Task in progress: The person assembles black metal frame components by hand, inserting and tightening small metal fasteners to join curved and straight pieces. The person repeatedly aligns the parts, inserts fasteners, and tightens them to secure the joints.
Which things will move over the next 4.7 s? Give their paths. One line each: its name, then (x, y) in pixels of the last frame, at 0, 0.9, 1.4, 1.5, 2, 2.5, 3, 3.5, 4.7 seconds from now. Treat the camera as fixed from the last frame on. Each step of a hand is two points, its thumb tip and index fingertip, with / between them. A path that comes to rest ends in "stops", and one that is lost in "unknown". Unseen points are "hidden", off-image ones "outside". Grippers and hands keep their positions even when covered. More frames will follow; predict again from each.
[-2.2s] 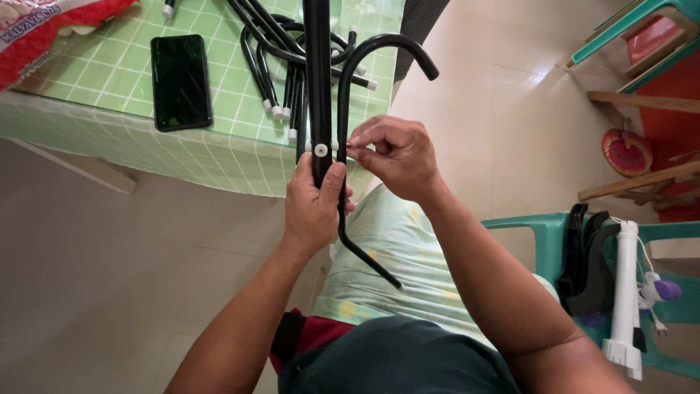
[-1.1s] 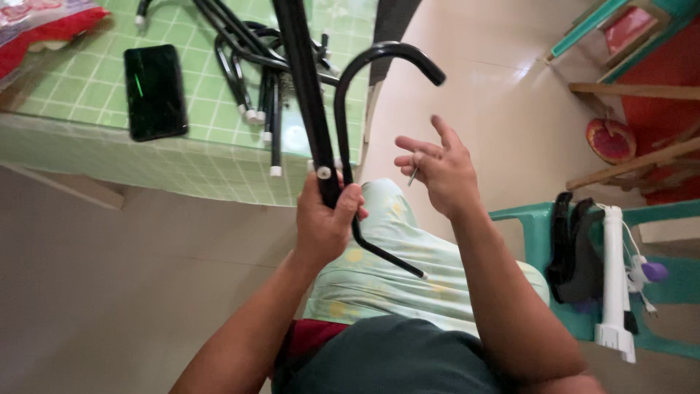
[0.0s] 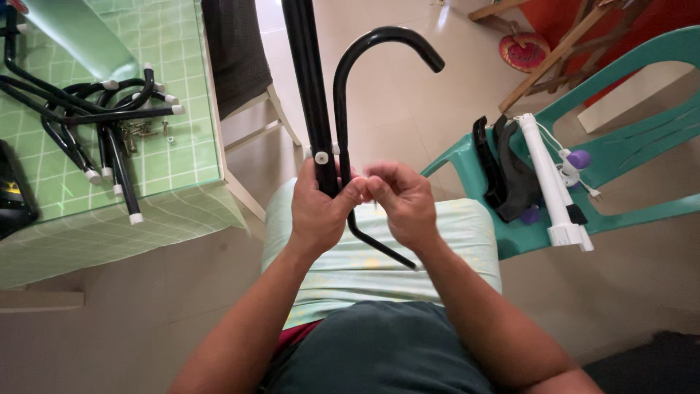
straight black metal pole with white fittings: (312, 96) (331, 96) (320, 86) (311, 87) (331, 95) (345, 93) (343, 82) (324, 81) (347, 87)
curved black metal hook: (341, 118) (354, 116) (344, 101) (338, 102) (354, 123) (363, 127) (366, 111) (348, 100) (362, 114)
small silver Allen key: (374, 200) (371, 223) (368, 192) (365, 193) (367, 199) (375, 194) (384, 166) (376, 177) (381, 170)
small metal screw: hidden hidden hidden (355, 183) (361, 199) (364, 198) (376, 176) (364, 170) (367, 183)
left hand: (363, 179)/(345, 172) (355, 167)/(348, 167) (349, 148)/(344, 152) (344, 147)/(340, 152) (354, 162)/(351, 167) (363, 166)/(355, 166) (369, 143)/(364, 148) (354, 136)/(351, 143) (366, 156)/(360, 152)
right hand: (371, 179)/(369, 162) (366, 197)/(369, 201) (366, 208)/(361, 194) (364, 213)/(357, 201) (367, 193)/(370, 190) (388, 183)/(380, 185) (387, 158)/(380, 156) (377, 195)/(381, 184) (387, 159)/(379, 155)

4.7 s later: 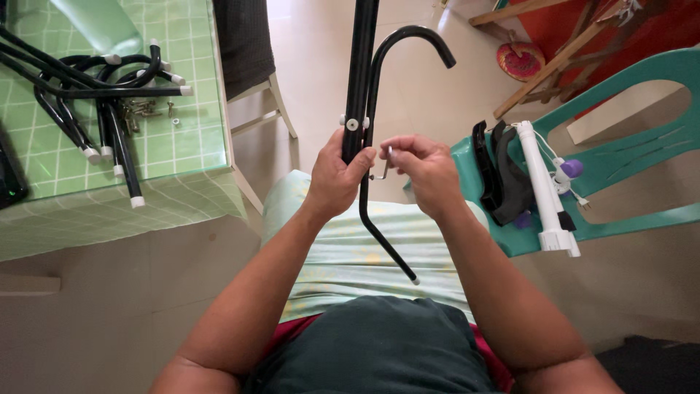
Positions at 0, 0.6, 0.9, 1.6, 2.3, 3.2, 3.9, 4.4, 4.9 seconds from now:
straight black metal pole with white fittings: (359, 79) (352, 79) (318, 81) (148, 99) outside outside outside outside outside
curved black metal hook: (372, 107) (367, 108) (335, 106) (180, 110) (7, 131) (4, 117) outside outside (26, 48)
small silver Allen key: (386, 165) (384, 165) (363, 157) hidden hidden hidden hidden hidden hidden
small metal screw: (371, 177) (370, 176) (346, 178) (262, 184) (166, 191) (168, 136) hidden hidden hidden
left hand: (373, 150)/(367, 146) (370, 147)/(364, 140) (342, 148)/(333, 142) (221, 158)/(211, 154) (98, 173)/(75, 157) (88, 153)/(76, 140) (32, 121)/(50, 126) (130, 162)/(131, 150) (158, 145)/(170, 153)
right hand: (393, 155)/(385, 150) (387, 162)/(382, 148) (359, 164)/(369, 146) (247, 177)/(260, 197) (171, 194)/(178, 192) (182, 145)/(182, 137) (177, 178)/(155, 158) (130, 108)/(117, 91) (122, 92)/(121, 76)

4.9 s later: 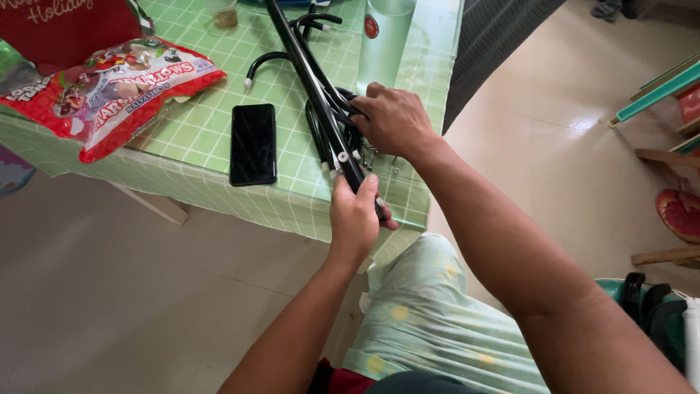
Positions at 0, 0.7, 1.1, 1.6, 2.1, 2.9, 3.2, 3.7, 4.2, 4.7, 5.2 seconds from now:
straight black metal pole with white fittings: (314, 96) (300, 98) (300, 98) (300, 98) (290, 96) (279, 87) (276, 93) (282, 94) (478, 153) (517, 176) (477, 173)
curved black metal hook: (320, 74) (337, 82) (339, 83) (339, 83) (341, 79) (339, 78) (321, 92) (348, 123) (495, 204) (526, 233) (491, 226)
left hand: (372, 175)/(370, 181) (358, 174)/(327, 153) (287, 146)/(287, 133) (301, 154)/(300, 156) (369, 157)/(319, 103) (321, 139)/(314, 130) (336, 162)/(321, 142) (370, 189)/(325, 146) (487, 259)/(470, 207) (520, 277)/(506, 252) (488, 263)/(475, 269)
right hand: (353, 121)/(355, 108) (354, 127)/(362, 110) (394, 100)/(394, 100) (427, 111)/(426, 115) (376, 136)/(381, 124) (382, 145)/(384, 131) (407, 206)/(411, 197) (438, 256)/(438, 245) (480, 324)/(484, 305) (486, 322)/(487, 303) (460, 319)/(459, 300)

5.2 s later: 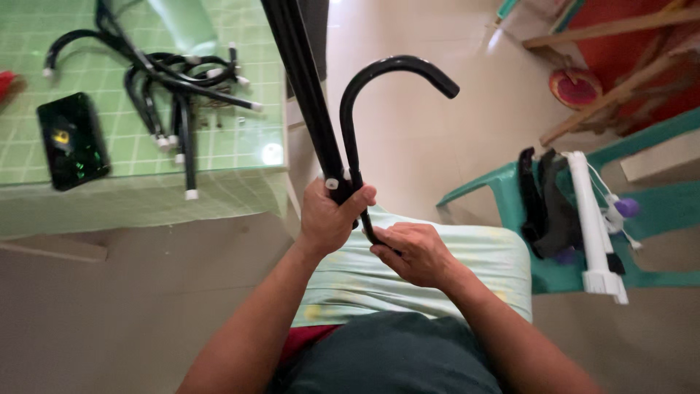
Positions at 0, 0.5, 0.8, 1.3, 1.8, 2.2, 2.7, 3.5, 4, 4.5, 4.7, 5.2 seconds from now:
straight black metal pole with white fittings: (307, 96) (88, 130) (93, 130) (117, 124) (166, 104) (265, 98) (366, 103) (403, 110) (415, 112) (404, 113) (407, 115) (405, 105)
curved black metal hook: (350, 148) (151, 156) (145, 156) (157, 149) (206, 136) (299, 140) (393, 154) (426, 163) (433, 163) (426, 162) stops
small silver Allen key: hidden hidden hidden hidden hidden (376, 170) (454, 189) (459, 217) (458, 213) (457, 216) (456, 217) (448, 194)
small metal screw: hidden hidden hidden hidden (249, 135) (322, 165) (399, 177) (421, 188) stops
left hand: (373, 187)/(367, 197) (223, 192)/(230, 195) (217, 195)/(222, 198) (224, 188)/(231, 198) (263, 183)/(260, 191) (333, 192)/(322, 194) (399, 204)/(381, 204) (425, 213)/(417, 210) (427, 214)/(414, 206) (423, 212)/(409, 207) stops
right hand: (373, 250)/(368, 233) (252, 150)/(248, 134) (209, 137)/(213, 136) (213, 137)/(213, 135) (257, 137)/(250, 132) (337, 160)/(328, 164) (423, 174)/(407, 174) (433, 193)/(430, 185) (437, 187)/(429, 187) (437, 196)/(431, 183) (430, 193)/(434, 193) (446, 202)/(431, 198)

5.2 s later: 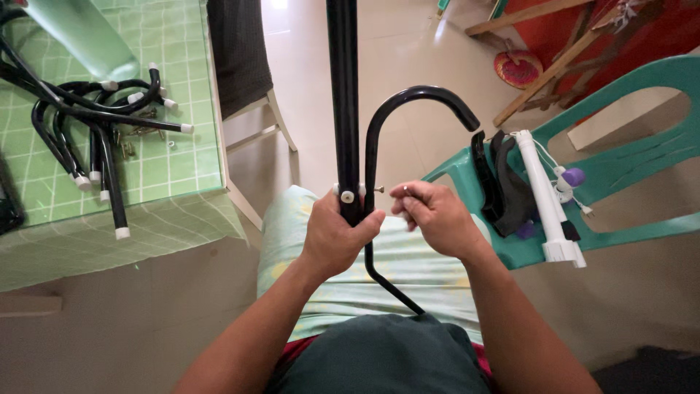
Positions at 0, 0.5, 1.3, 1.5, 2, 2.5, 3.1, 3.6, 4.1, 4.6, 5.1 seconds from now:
straight black metal pole with white fittings: (346, 109) (360, 109) (362, 113) (368, 114) (354, 116) (359, 117) (366, 116) (377, 117) (385, 116) (366, 114) (391, 119)
curved black metal hook: (371, 164) (382, 158) (383, 158) (385, 161) (376, 159) (376, 163) (380, 161) (390, 169) (396, 165) (382, 161) (399, 169)
small silver Allen key: (406, 192) (431, 167) (415, 183) (417, 180) (393, 182) (398, 179) (399, 196) (401, 191) (414, 180) (394, 194) (411, 179)
small metal screw: (380, 189) (388, 182) (390, 180) (392, 183) (383, 181) (380, 185) (384, 184) (392, 191) (398, 186) (384, 181) (399, 189)
left hand: (383, 214)/(366, 214) (388, 207)/(372, 206) (390, 205)/(375, 200) (390, 208)/(375, 201) (382, 206)/(370, 198) (380, 207)/(364, 202) (382, 203)/(368, 200) (392, 214)/(378, 206) (397, 207)/(382, 202) (386, 202)/(374, 196) (398, 213)/(383, 208)
right hand: (404, 199)/(390, 197) (416, 180)/(409, 175) (405, 184)/(414, 177) (403, 181)/(413, 174) (409, 174)/(391, 170) (408, 168)/(414, 161) (401, 218)/(401, 217) (401, 174)/(394, 185) (421, 169)/(431, 166) (394, 226)/(391, 221) (411, 151)/(415, 154)

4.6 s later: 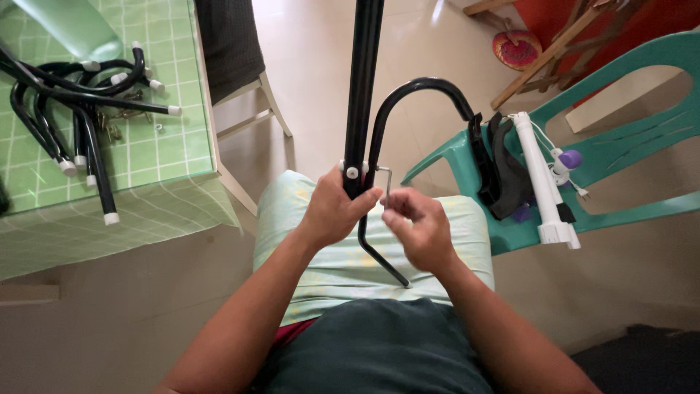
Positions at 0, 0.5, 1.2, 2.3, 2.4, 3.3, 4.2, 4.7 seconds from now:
straight black metal pole with white fittings: (359, 98) (384, 103) (384, 103) (353, 102) (344, 103) (26, 146) outside outside
curved black metal hook: (375, 147) (393, 156) (392, 156) (368, 151) (361, 156) (91, 161) outside (54, 170)
small silver Allen key: (388, 182) (405, 166) (399, 191) (374, 174) (367, 181) hidden hidden hidden
small metal screw: (377, 167) (393, 176) (390, 177) hidden hidden hidden hidden hidden
left hand: (379, 190)/(367, 183) (392, 200)/(377, 195) (389, 198)/(375, 190) (367, 201)/(358, 189) (363, 204)/(354, 190) (143, 214)/(134, 206) (45, 224)/(71, 213) (123, 210)/(126, 204)
right hand: (388, 214)/(385, 209) (405, 137)/(409, 140) (383, 223)/(399, 204) (378, 174)/(380, 177) (368, 177)/(371, 177) (208, 147)/(208, 140) (129, 157)/(117, 154) (165, 149)/(164, 150)

